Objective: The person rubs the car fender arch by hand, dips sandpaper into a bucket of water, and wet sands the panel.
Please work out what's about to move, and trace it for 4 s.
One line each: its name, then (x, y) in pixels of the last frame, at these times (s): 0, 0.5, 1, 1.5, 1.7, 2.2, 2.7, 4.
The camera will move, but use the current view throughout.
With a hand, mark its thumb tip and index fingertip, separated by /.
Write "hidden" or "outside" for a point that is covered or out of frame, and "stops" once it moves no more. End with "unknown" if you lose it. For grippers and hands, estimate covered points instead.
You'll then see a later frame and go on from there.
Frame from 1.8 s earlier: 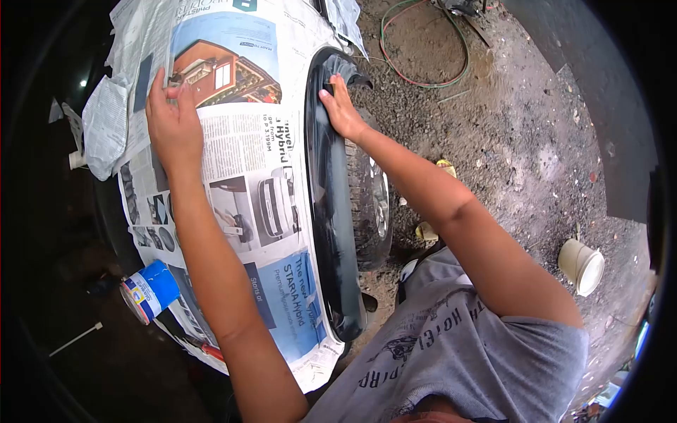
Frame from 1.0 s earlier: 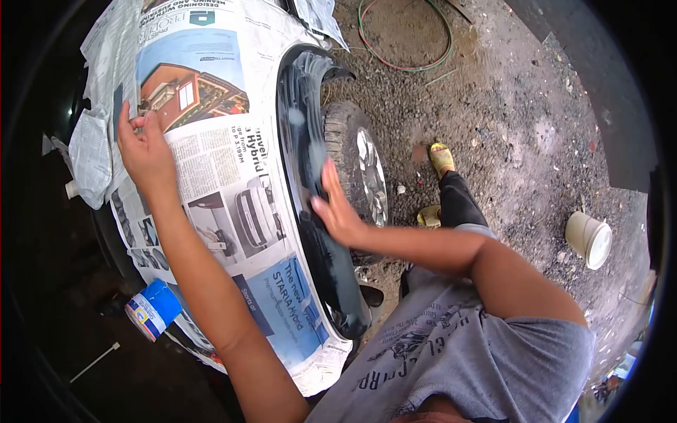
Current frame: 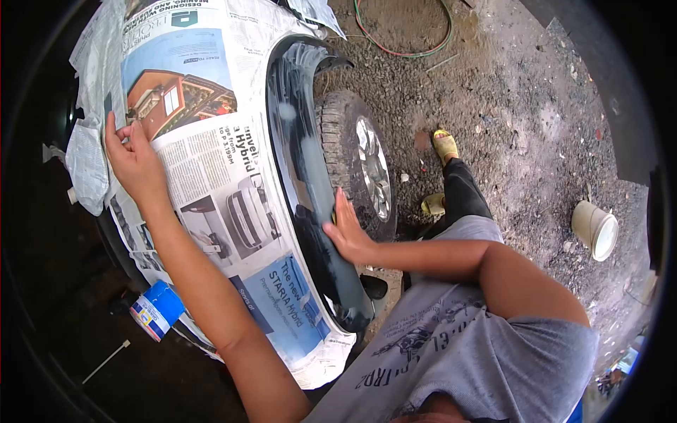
dark sandpaper with yellow backing: (334, 217) (328, 204) (314, 217) (301, 162) (296, 141) (286, 93) (295, 77) (303, 105)
right hand: (326, 218)/(339, 187) (313, 202)/(333, 170) (305, 221)/(311, 171) (323, 258)/(313, 215) (285, 127)/(292, 91) (279, 102)/(288, 73) (287, 80)/(305, 65) (282, 101)/(316, 96)

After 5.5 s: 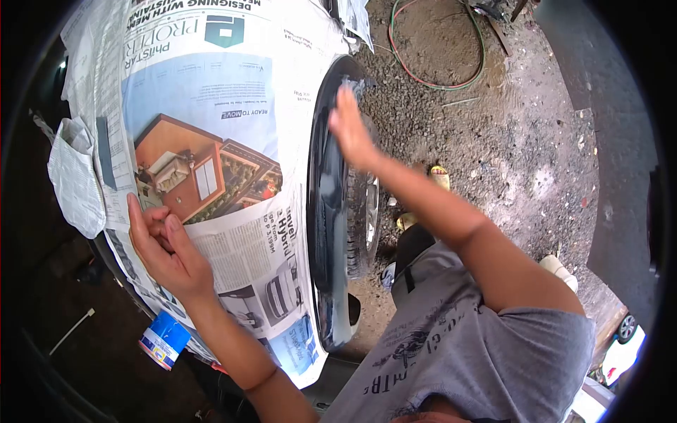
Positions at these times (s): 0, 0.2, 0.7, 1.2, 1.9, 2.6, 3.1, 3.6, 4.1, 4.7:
dark sandpaper with yellow backing: hidden hidden (335, 152) (330, 193) (327, 102) (321, 163) (321, 191) (327, 143) (320, 162) (323, 251)
right hand: (330, 119)/(342, 90) (329, 112)/(342, 87) (333, 164)/(348, 124) (340, 198)/(337, 154) (322, 109)/(335, 77) (324, 167)/(315, 124) (316, 213)/(318, 150) (319, 154)/(341, 112) (310, 174)/(327, 126) (322, 258)/(321, 212)

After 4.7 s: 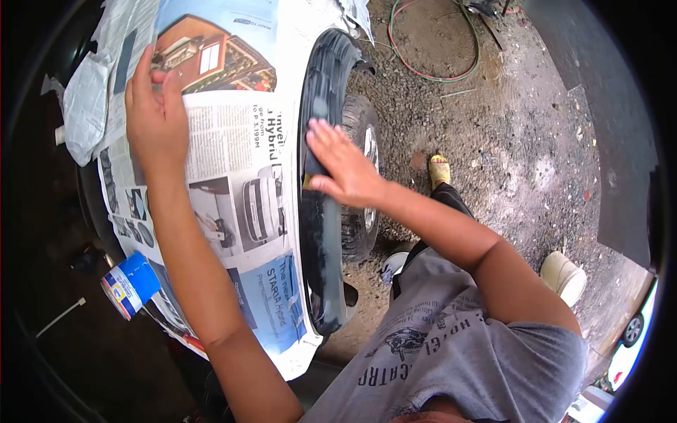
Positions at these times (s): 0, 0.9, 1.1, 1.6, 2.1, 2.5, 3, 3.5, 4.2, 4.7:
dark sandpaper with yellow backing: (313, 169) (353, 116) (363, 70) (310, 70) (305, 73) hidden hidden hidden hidden hidden
left hand: (173, 75)/(155, 48) (163, 92)/(147, 68) (161, 87)/(145, 68) (159, 88)/(142, 69) (165, 86)/(143, 64) (167, 82)/(147, 61) (168, 85)/(142, 59) (182, 75)/(165, 47) (202, 71)/(147, 51) (206, 66)/(152, 48)
right hand: (311, 176)/(313, 126) (362, 121)/(355, 111) (369, 86)/(364, 58) (302, 93)/(315, 63) (302, 101)/(313, 68) (307, 201)/(292, 157) (310, 163)/(304, 121) (316, 106)/(309, 75) (348, 31)/(347, 29) (346, 28)/(348, 31)

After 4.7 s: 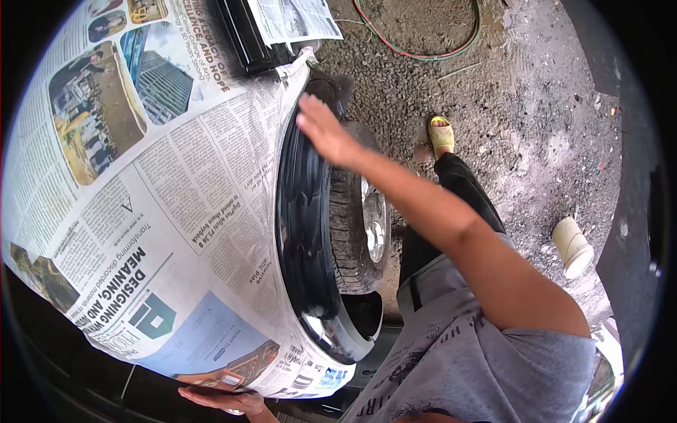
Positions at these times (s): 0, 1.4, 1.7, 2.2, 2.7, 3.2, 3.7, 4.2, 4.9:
right hand: (300, 119)/(302, 99) (303, 120)/(305, 99) (300, 237)/(278, 200) (301, 185)/(294, 145) (318, 129)/(329, 114) (325, 113)/(332, 108) (332, 109)/(333, 112) (333, 124)/(327, 130) (324, 101)/(333, 99)

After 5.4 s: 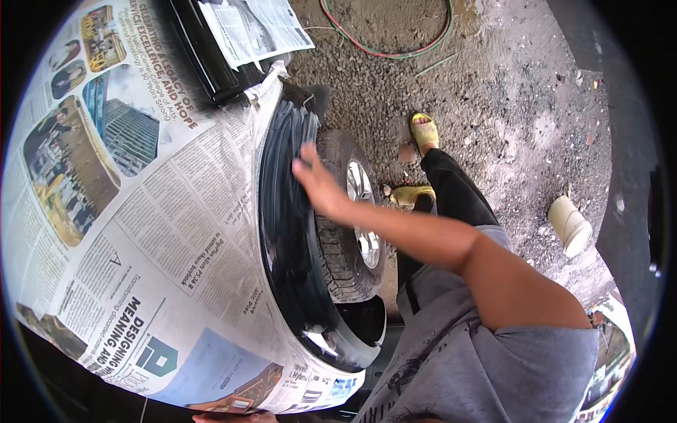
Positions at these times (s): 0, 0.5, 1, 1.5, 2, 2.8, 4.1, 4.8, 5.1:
dark sandpaper with yellow backing: (305, 150) (351, 241) (389, 318) (552, 263) (549, 266) (545, 271) (477, 234) (402, 196) (399, 198)
gray plastic water basin: hidden hidden hidden hidden hidden hidden (419, 308) (417, 266) (417, 258)
left hand: (249, 418)/(200, 420) outside outside outside unknown
right hand: (295, 162)/(307, 146) (291, 198)/(306, 166) (388, 331)/(383, 305) (545, 271)/(549, 260) unknown

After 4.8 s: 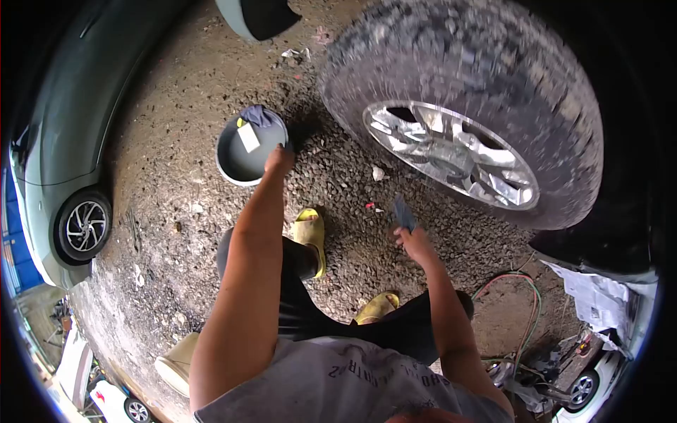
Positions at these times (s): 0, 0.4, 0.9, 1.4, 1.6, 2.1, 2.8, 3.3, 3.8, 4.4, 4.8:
dark sandpaper with yellow backing: (403, 214) (417, 216) (419, 211) (412, 213) (417, 221) (470, 240) hidden hidden (493, 224) (500, 228) (493, 218)
gray plastic water basin: (252, 147) (265, 153) (350, 202) (392, 240) (380, 235) (443, 257) (454, 253) stops
left hand: (293, 149)/(280, 147) (299, 160)/(288, 154) (364, 221)/(363, 212) (386, 238)/(375, 222) (342, 207)/(332, 200) (415, 236)/(412, 224) (432, 252)/(428, 246) (514, 276)/(502, 266) unknown
right hand: (402, 230)/(400, 234) (421, 230)/(420, 222) (418, 224)/(417, 221) (417, 225)/(418, 219) (421, 233)/(421, 227) (471, 252)/(472, 244) (478, 249)/(477, 244) (457, 247)/(456, 241) (485, 237)/(482, 233) (494, 243)/(494, 230) (490, 233)/(493, 215)

